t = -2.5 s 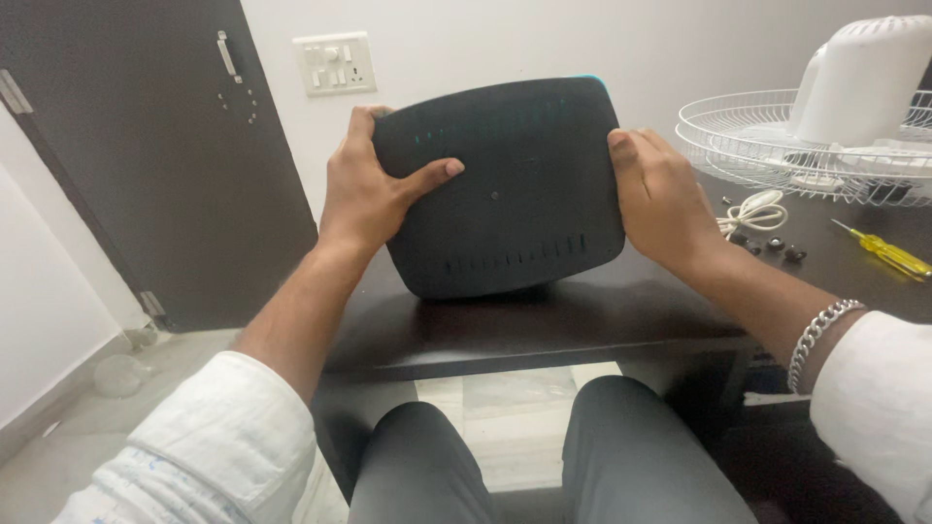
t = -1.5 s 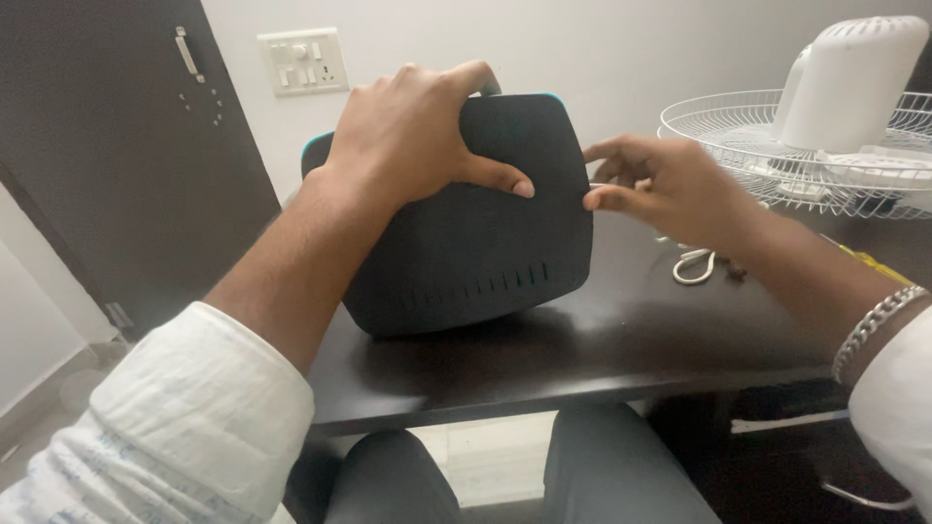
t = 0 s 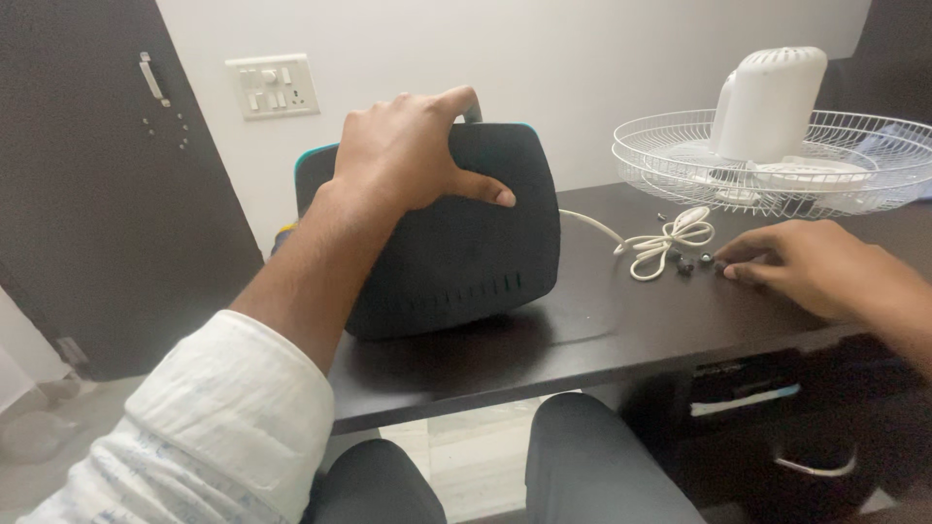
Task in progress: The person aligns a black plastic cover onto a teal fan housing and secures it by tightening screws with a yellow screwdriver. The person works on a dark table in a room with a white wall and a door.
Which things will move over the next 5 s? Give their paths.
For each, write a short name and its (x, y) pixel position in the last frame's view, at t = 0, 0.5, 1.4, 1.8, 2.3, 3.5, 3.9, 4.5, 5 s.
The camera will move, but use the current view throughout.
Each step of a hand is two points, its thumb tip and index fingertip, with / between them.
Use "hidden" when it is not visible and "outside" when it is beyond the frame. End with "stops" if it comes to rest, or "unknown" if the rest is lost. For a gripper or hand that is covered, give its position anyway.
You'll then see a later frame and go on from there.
screw with black rubber foot: (721, 265) (597, 167) (521, 133) stops
yellow screwdriver: (791, 260) (791, 260) (791, 260) (791, 260) (791, 260) (790, 255) (791, 204) (620, 123) (581, 137)
left hand: (506, 217)/(466, 122) (519, 167)/(464, 124) (520, 168)/(463, 126) (517, 167)/(459, 125) (523, 160)/(472, 119) (519, 141)/(510, 119) stops
right hand: (732, 277)/(727, 263) (604, 177)/(603, 158) (528, 140)/(528, 132) (521, 135)/(528, 112) (516, 125)/(539, 117) (778, 272)/(807, 253) (798, 217)/(808, 217) (586, 116)/(619, 104) (551, 137)/(586, 117)

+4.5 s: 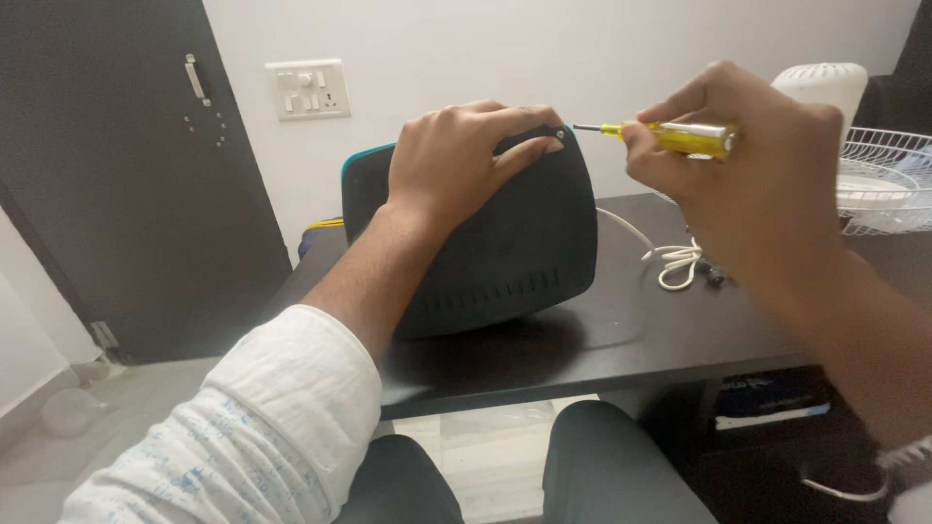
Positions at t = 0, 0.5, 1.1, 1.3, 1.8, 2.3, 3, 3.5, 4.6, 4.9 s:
yellow screwdriver: (663, 135) (617, 149) (606, 148) (595, 147) (580, 139) (574, 143) (589, 140) (574, 150) (566, 158) (570, 161)
right hand: (625, 127)/(658, 117) (589, 146)/(624, 128) (567, 159)/(601, 134) (562, 158)/(581, 127) (549, 150)/(579, 99) (586, 157)/(576, 89) (571, 167)/(559, 146) (569, 185)/(564, 152) (575, 187)/(570, 129) (560, 187)/(554, 143)

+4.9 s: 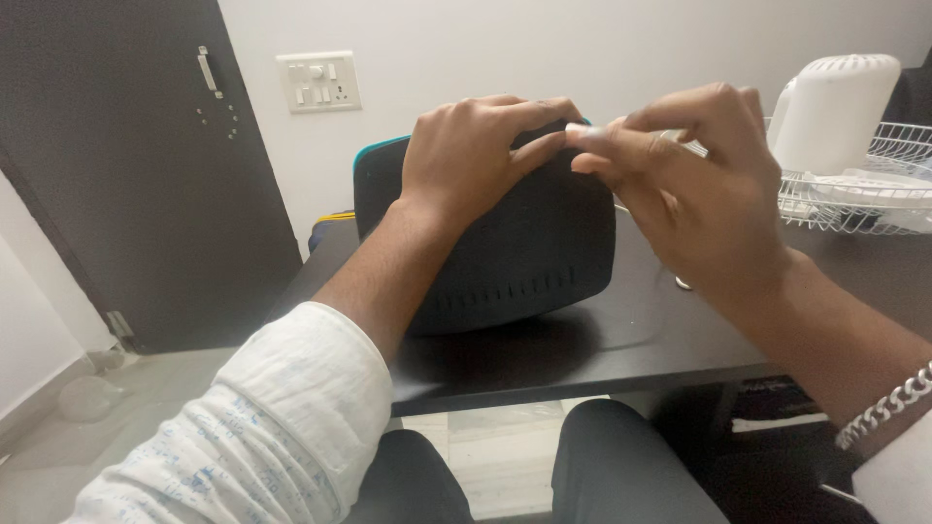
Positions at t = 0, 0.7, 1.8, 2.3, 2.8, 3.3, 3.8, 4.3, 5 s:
yellow screwdriver: (604, 140) (600, 152) (602, 147) (603, 145) (611, 139) (620, 139) (625, 135) (621, 135) (624, 118)
right hand: (579, 175)/(575, 128) (603, 181)/(587, 138) (577, 164)/(568, 116) (585, 162)/(595, 122) (591, 163)/(609, 118) (600, 163)/(617, 122) (605, 158)/(638, 106) (602, 160)/(628, 110) (618, 146)/(630, 79)

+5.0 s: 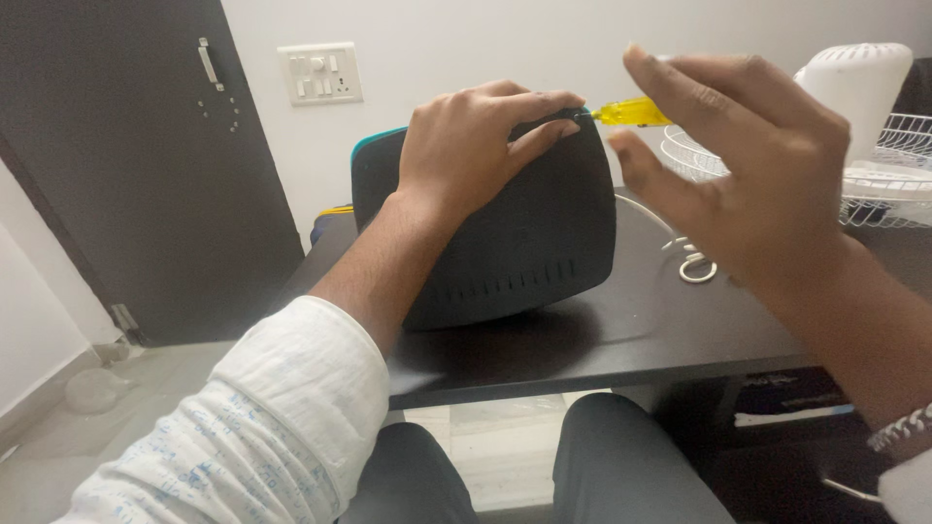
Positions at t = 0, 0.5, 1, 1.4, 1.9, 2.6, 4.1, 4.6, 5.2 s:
yellow screwdriver: (632, 112) (603, 119) (624, 108) (609, 134) (605, 145) (601, 157) hidden (600, 118) (595, 129)
left hand: (574, 131)/(572, 101) (574, 132)/(569, 102) (574, 132)/(576, 102) (576, 135)/(568, 103) (578, 133)/(575, 105) (578, 133)/(577, 105) (577, 135)/(560, 117) (582, 137)/(569, 108) (581, 136)/(565, 105)
right hand: (625, 141)/(639, 71) (604, 150)/(608, 101) (641, 116)/(622, 57) (637, 156)/(607, 146) (626, 200)/(618, 206) (583, 214)/(636, 251) (579, 161)/(573, 142) (585, 137)/(582, 106) (598, 162)/(592, 145)

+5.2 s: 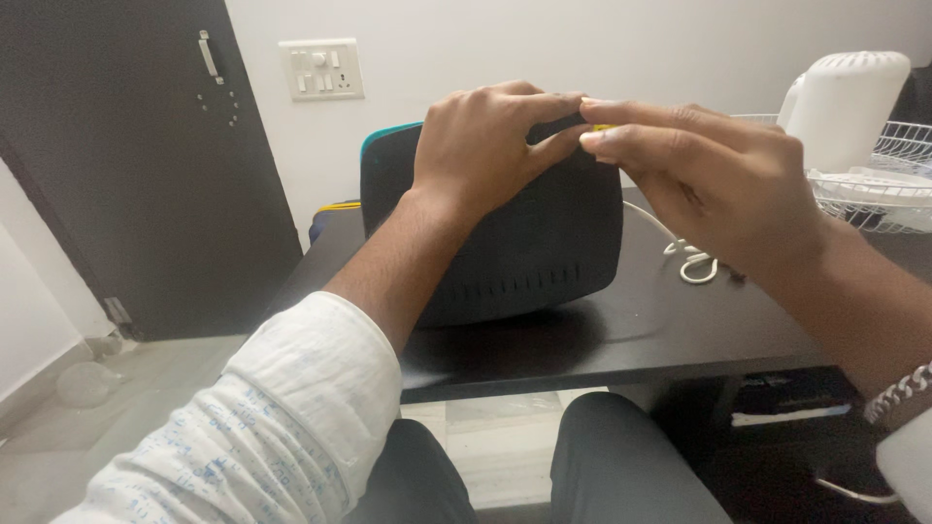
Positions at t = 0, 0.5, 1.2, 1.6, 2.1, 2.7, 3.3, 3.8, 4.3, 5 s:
yellow screwdriver: (603, 130) (603, 127) (642, 90) (619, 130) (607, 142) (612, 149) (619, 156) (611, 172) (624, 162) (631, 146)
right hand: (605, 162)/(600, 145) (612, 147)/(615, 132) (620, 119)/(617, 90) (608, 146)/(607, 105) (599, 153)/(590, 116) (610, 154)/(592, 130) (601, 180)/(624, 152) (599, 191)/(578, 144) (613, 179)/(601, 136) (620, 151)/(612, 122)

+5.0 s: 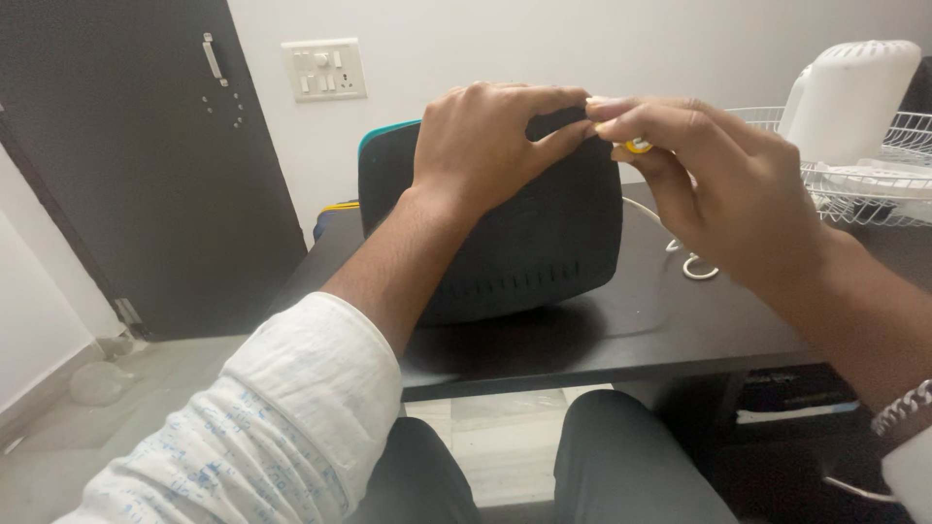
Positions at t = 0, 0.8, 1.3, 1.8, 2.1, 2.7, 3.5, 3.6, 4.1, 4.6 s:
yellow screwdriver: (631, 141) (625, 122) (634, 109) (634, 106) (633, 124) (642, 105) (628, 113) (621, 127) (624, 124) (819, 102)
left hand: (590, 134)/(577, 98) (595, 139)/(583, 104) (596, 136)/(580, 101) (599, 139)/(586, 109) (594, 135)/(579, 105) (591, 134)/(578, 105) (603, 140)/(590, 107) (600, 140)/(588, 105) (607, 150)/(593, 107) (606, 149)/(605, 106)
right hand: (619, 146)/(611, 117) (603, 138)/(639, 99) (625, 125)/(623, 70) (628, 118)/(628, 80) (622, 136)/(632, 107) (623, 124)/(659, 85) (618, 122)/(635, 82) (611, 129)/(628, 95) (589, 145)/(630, 100) (739, 106)/(753, 89)

